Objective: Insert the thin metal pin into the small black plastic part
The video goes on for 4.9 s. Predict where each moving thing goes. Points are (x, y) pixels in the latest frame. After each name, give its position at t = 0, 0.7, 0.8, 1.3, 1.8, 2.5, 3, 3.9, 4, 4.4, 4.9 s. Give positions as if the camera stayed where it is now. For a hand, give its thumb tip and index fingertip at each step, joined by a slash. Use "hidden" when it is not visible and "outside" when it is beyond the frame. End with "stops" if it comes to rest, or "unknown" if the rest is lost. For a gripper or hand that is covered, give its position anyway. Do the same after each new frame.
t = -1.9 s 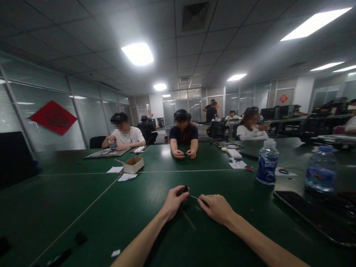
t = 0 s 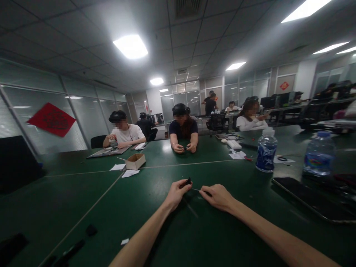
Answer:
thin metal pin tool with black handle: (201, 191) (201, 190) (201, 190) (199, 189) (199, 190) (199, 189) (217, 171) (242, 167) stops
left hand: (192, 185)/(193, 183) (191, 184)/(191, 179) (191, 183)/(191, 179) (190, 182)/(190, 178) (189, 181)/(190, 181) (188, 180)/(189, 182) (190, 182)/(190, 183) (189, 180)/(184, 192) (190, 180)/(187, 193) (208, 175)/(207, 180) (230, 171)/(226, 169)
right hand: (201, 191)/(202, 196) (201, 191)/(202, 195) (201, 191)/(203, 195) (201, 194)/(198, 190) (201, 195)/(197, 190) (201, 193)/(198, 190) (217, 172)/(213, 173) (240, 165)/(240, 167) (239, 165)/(239, 166) stops

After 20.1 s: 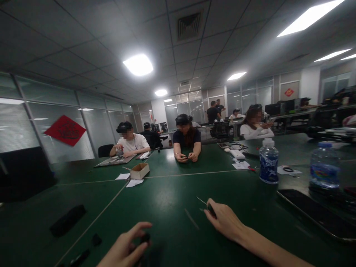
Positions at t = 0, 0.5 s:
right hand: (207, 211)/(205, 213) (211, 206)/(210, 206)

